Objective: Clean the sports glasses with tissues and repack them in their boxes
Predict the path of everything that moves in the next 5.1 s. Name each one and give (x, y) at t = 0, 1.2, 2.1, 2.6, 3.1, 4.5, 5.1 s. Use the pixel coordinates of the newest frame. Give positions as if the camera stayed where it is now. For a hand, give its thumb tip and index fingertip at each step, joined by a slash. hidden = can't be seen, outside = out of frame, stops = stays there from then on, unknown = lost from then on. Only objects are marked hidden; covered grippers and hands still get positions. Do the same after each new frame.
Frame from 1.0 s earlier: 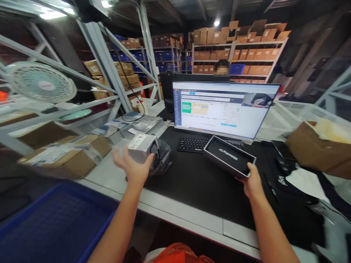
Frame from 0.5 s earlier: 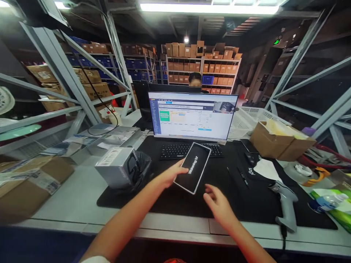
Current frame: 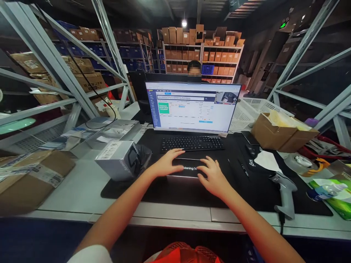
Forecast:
white open box tray: (186, 172) (185, 171) (189, 158) stops
black zippered glasses case: (188, 167) (231, 167) (218, 168) (225, 163) (232, 165) (215, 171) (214, 171)
small white paper slip: hidden (220, 150) (207, 160) (186, 142) hidden hidden hidden
left hand: (183, 170)/(185, 153) (178, 184)/(177, 165) (206, 165)/(206, 158) (185, 137)/(188, 140) (191, 153)/(192, 152) (193, 168)/(194, 161) (193, 161)/(193, 157)
right hand: (199, 174)/(195, 169) (247, 163)/(250, 145) (232, 161)/(226, 148) (238, 161)/(232, 147) (253, 157)/(246, 144) (227, 158)/(222, 151) (226, 158)/(221, 152)

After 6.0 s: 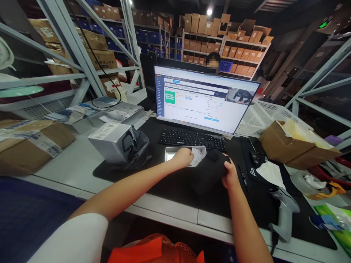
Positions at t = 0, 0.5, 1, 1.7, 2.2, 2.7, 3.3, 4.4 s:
white open box tray: (185, 156) (185, 156) (185, 156) (185, 153) (187, 148) stops
black zippered glasses case: (209, 172) (210, 174) (209, 174) (221, 171) (201, 174) (195, 176) (178, 176) (190, 177)
left hand: (192, 155)/(191, 161) (192, 152)/(189, 148) (185, 153)/(187, 151) (175, 163)/(173, 157) (188, 192)/(193, 165) (182, 188)/(190, 161) (174, 166)/(177, 175) (183, 180)/(189, 165)
right hand: (224, 162)/(221, 155) (222, 163)/(219, 156) (222, 162)/(219, 155) (232, 161)/(227, 155) (212, 168)/(213, 160) unknown

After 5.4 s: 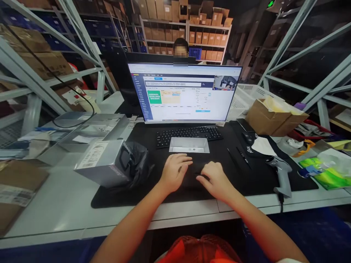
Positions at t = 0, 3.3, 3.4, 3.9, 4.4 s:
black zippered glasses case: (193, 175) (188, 139) (189, 139) (183, 140) (183, 140)
gray pouch with blue drawstring: hidden (228, 153) (224, 154) (211, 162) (199, 163)
left hand: (183, 163)/(191, 163) (190, 146)/(187, 140) (196, 146)/(197, 134) (207, 158)/(214, 160) (201, 151)/(198, 157)
right hand: (201, 175)/(206, 179) (240, 141)/(238, 143) (238, 143)/(235, 145) (217, 165)/(217, 155) (216, 160)/(218, 164)

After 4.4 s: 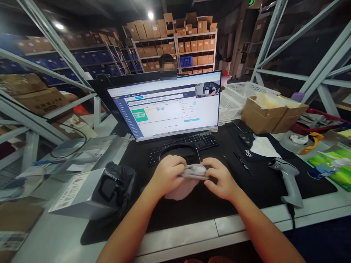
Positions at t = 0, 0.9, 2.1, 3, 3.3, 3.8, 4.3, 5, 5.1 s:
gray pouch with blue drawstring: (186, 182) (211, 155) (187, 156) stops
translucent white lens sleeve: hidden hidden (189, 169) (188, 178) (189, 177) (191, 175) (189, 173) (168, 144) (165, 139)
left hand: (186, 170)/(183, 177) (190, 165)/(194, 165) (179, 173)/(181, 160) (173, 176)/(183, 186) (172, 179)/(181, 174) (177, 185)/(178, 169) (167, 179)/(173, 170) (151, 151)/(155, 149) (158, 153)/(160, 154)
right hand: (204, 177)/(207, 181) (234, 150)/(230, 150) (212, 167)/(206, 163) (203, 178)/(203, 186) (205, 172)/(207, 175) (203, 172)/(202, 171) (206, 168)/(207, 173) (232, 153)/(229, 154) (231, 154)/(229, 153)

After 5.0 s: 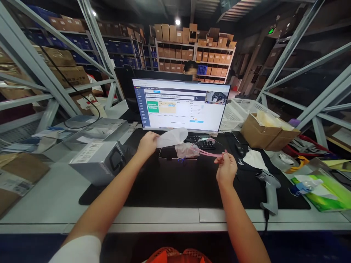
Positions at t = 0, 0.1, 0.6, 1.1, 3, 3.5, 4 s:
translucent white lens sleeve: (172, 137) (170, 132) (175, 134) (181, 135) (154, 142) stops
red mirrored sports glasses lens: (207, 147) (208, 147) (202, 158) (199, 155) (192, 170) (190, 167) (189, 162)
white tissue: (255, 160) (255, 160) (255, 160) (255, 160) hidden (256, 158) (265, 140)
left hand: (157, 139)/(160, 138) (162, 142)/(164, 143) (176, 141)/(171, 150) (179, 145)/(181, 138) (180, 164)/(190, 156) (178, 162)/(188, 153) (178, 160)/(186, 153)
right hand: (225, 153)/(223, 154) (225, 154)/(223, 154) (217, 162)/(216, 158) (215, 161)/(213, 158) unknown

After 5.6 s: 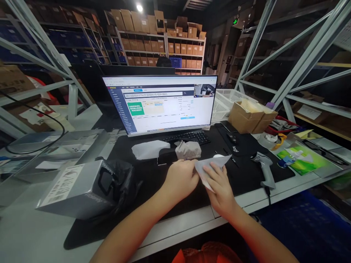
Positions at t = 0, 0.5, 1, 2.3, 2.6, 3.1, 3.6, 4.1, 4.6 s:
red mirrored sports glasses lens: (203, 171) (204, 170) (205, 169) (207, 170) (207, 170) (205, 168) (203, 166) (201, 163) (199, 161)
white tissue: (211, 168) (211, 168) (213, 164) (218, 165) (242, 205) (205, 178) (210, 168) (205, 170) (209, 170)
left hand: (196, 170)/(198, 171) (195, 170)/(198, 170) (196, 169)/(198, 166) (196, 169)/(200, 165) (196, 170)/(201, 162) (198, 170)/(198, 172) (195, 169)/(198, 165) stops
right hand: (210, 184)/(201, 176) (209, 183)/(200, 176) (218, 173)/(211, 166) (223, 169)/(216, 161) (243, 185)/(240, 185) (202, 160)/(209, 162) (211, 152)/(217, 163) (205, 153)/(210, 162) (207, 171)/(205, 161)

